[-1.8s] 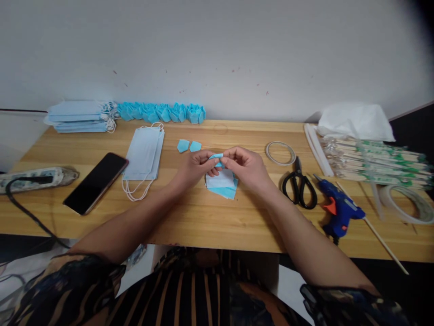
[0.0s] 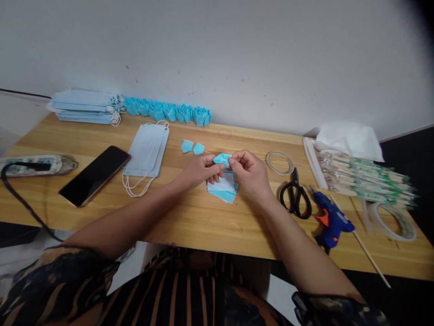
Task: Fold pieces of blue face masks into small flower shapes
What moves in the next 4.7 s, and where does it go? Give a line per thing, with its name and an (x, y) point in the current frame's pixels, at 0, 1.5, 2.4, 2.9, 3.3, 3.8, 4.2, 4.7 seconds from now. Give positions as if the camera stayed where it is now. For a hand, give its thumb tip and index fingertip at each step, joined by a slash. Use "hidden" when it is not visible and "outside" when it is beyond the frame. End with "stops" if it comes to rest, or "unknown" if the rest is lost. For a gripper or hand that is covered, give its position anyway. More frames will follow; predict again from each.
left hand: (229, 168)/(221, 172) (225, 167)/(218, 169) (224, 167)/(220, 172) (228, 172)/(220, 173) (225, 173)/(221, 175) (224, 168)/(220, 173) (224, 165)/(219, 169) (222, 160)/(218, 165)
right hand: (229, 160)/(231, 163) (227, 163)/(227, 154) (232, 162)/(222, 164) (226, 164)/(226, 162) (228, 162)/(229, 166) (231, 162)/(222, 163) (230, 161)/(219, 162) (232, 160)/(224, 154)

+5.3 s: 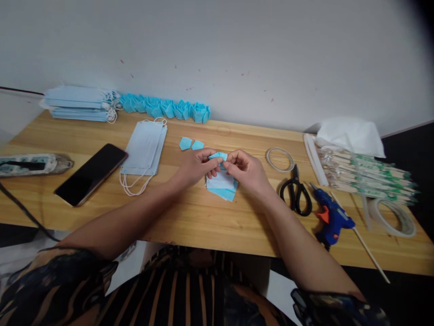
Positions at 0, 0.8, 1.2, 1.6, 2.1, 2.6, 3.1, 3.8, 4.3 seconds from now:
folded blue mask piece: (219, 158) (220, 160) (221, 162) (222, 161) (218, 158) (227, 164) (274, 168) (270, 169) (254, 179)
black scissors: (296, 190) (296, 190) (296, 190) (296, 190) (296, 190) (298, 190) (337, 199) (419, 191) (338, 187)
thin tape roll: (279, 159) (279, 159) (279, 159) (279, 159) (279, 159) (279, 159) (284, 160) (287, 166) (269, 171)
left hand: (224, 160)/(217, 166) (226, 161)/(218, 167) (220, 157)/(218, 163) (224, 158)/(219, 165) (223, 159)/(214, 164) (230, 167)/(224, 170) (271, 168)/(272, 170) (273, 172)/(266, 172) (255, 182)/(249, 183)
right hand: (223, 164)/(228, 166) (222, 163)/(229, 166) (223, 165)/(229, 167) (225, 164)/(230, 166) (255, 158)/(252, 157) (294, 197)/(298, 189) (311, 200)/(311, 179) (310, 179)/(327, 150) (279, 178)/(276, 150)

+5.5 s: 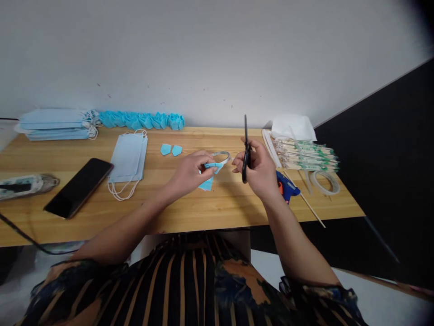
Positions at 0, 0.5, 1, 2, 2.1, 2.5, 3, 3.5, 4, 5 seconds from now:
folded blue mask piece: (214, 167) (199, 158) (197, 159) (202, 166) (202, 165) (202, 166) (202, 166) (202, 165) (202, 167) (208, 173)
black scissors: (246, 152) (262, 155) (234, 185) (241, 177) (241, 177) (241, 178) (240, 180) (230, 191) (246, 181) (240, 169)
thin tape roll: (218, 160) (210, 149) (210, 150) (215, 156) (215, 156) (215, 156) (215, 156) (216, 157) (217, 157) (216, 160)
small white tape piece: hidden hidden hidden hidden hidden hidden hidden hidden (229, 161) (237, 146)
left hand: (214, 167)/(214, 171) (202, 159)/(200, 164) (202, 159)/(198, 164) (207, 167)/(201, 174) (207, 167)/(201, 173) (207, 166)/(201, 173) (207, 166)/(201, 174) (208, 166)/(201, 173) (206, 167)/(202, 174) (211, 174)/(211, 176)
right hand: (234, 160)/(239, 140) (252, 166)/(245, 147) (249, 191)/(217, 189) (252, 167)/(221, 183) (253, 167)/(222, 183) (247, 172)/(220, 184) (244, 175)/(219, 184) (225, 201)/(213, 192) (268, 180)/(228, 187) (228, 169)/(230, 158)

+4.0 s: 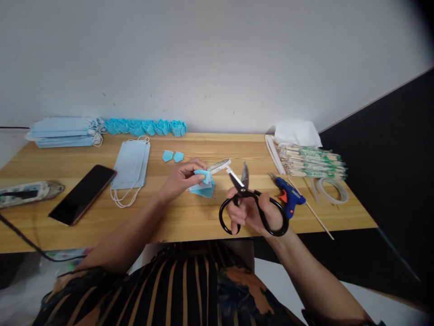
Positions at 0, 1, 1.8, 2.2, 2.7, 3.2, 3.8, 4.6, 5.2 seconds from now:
folded blue mask piece: (203, 176) (210, 182) (208, 181) (201, 175) (199, 174) (201, 176) (200, 175) (207, 167) (230, 164)
black scissors: (246, 197) (242, 183) (253, 176) (269, 185) (233, 196) (235, 187) (236, 188) (266, 191) (252, 200)
thin tape roll: (218, 167) (217, 170) (218, 171) (218, 167) (217, 166) (219, 166) (219, 166) (218, 163) (234, 163)
small white tape piece: (230, 171) (238, 154) (251, 142) (265, 144) (219, 173) (220, 162) (222, 160) (262, 158) (247, 181)
left hand: (208, 176)/(203, 183) (212, 182)/(212, 185) (212, 182)/(211, 184) (206, 177)/(200, 183) (204, 175)/(199, 181) (205, 176)/(199, 184) (205, 177)/(201, 182) (212, 169)/(202, 178) (231, 166)/(228, 167)
right hand: (270, 193)/(229, 198) (229, 178)/(231, 167) (237, 176)/(239, 163) (259, 184)/(246, 171) (242, 184)/(214, 199) (242, 174)/(214, 188) (243, 170)/(221, 187) (259, 195)/(250, 180) (250, 200)/(248, 204)

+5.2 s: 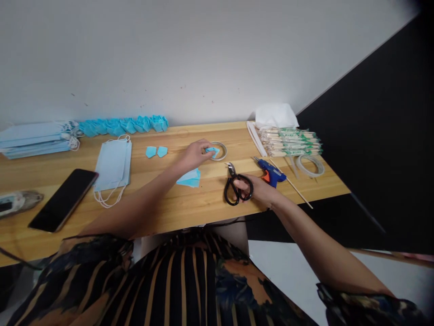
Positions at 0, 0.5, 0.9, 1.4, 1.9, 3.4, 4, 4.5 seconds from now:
folded blue mask piece: (212, 152) (207, 194) (215, 206) (213, 197) (184, 160) (181, 160) stops
black scissors: (236, 183) (204, 197) stops
small white tape piece: (228, 165) (211, 164) (213, 161) (215, 157) (184, 147) (175, 155) (165, 157) (165, 158)
left hand: (214, 153)/(211, 155) (207, 195)/(206, 197) (217, 209)/(217, 213) (212, 198)/(213, 200) (190, 159)/(186, 166) (183, 159)/(180, 165) stops
right hand: (232, 182)/(233, 187) (241, 169)/(236, 171) (215, 165)/(214, 166) (220, 157)/(219, 158) (200, 146)/(199, 147) (189, 152)/(190, 148) (188, 157)/(183, 157) (187, 158)/(183, 159)

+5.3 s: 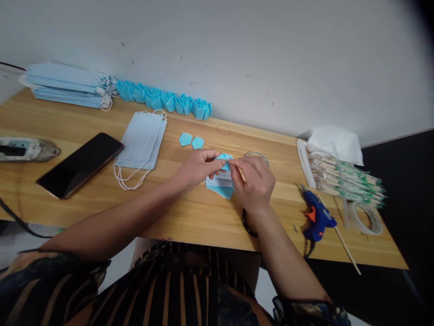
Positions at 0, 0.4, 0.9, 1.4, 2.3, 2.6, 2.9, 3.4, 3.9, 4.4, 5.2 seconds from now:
folded blue mask piece: (224, 161) (225, 159) (227, 164) (228, 162) (230, 162) (230, 162) (228, 162) (228, 161) (228, 161) (228, 163) (233, 178)
small white tape piece: (227, 163) (229, 162) (230, 165) (232, 167) (233, 168) (233, 167) (232, 168) (230, 166) (230, 166) (231, 169) (235, 185)
left hand: (225, 163)/(222, 169) (224, 159)/(221, 166) (226, 164)/(221, 172) (231, 166)/(224, 171) (227, 165)/(220, 174) (228, 164)/(220, 173) (231, 167)/(222, 173) (231, 168)/(224, 170) (231, 171)/(224, 170) (228, 169)/(222, 170) (236, 182)/(227, 184)
right hand: (234, 164)/(226, 164) (235, 164)/(223, 165) (236, 160)/(230, 155) (234, 159)/(231, 154) (237, 157)/(236, 171) (235, 158)/(238, 174) (233, 158)/(236, 174) (229, 166)/(233, 172) (229, 168)/(234, 171) (231, 160)/(234, 170) (258, 185)/(252, 184)

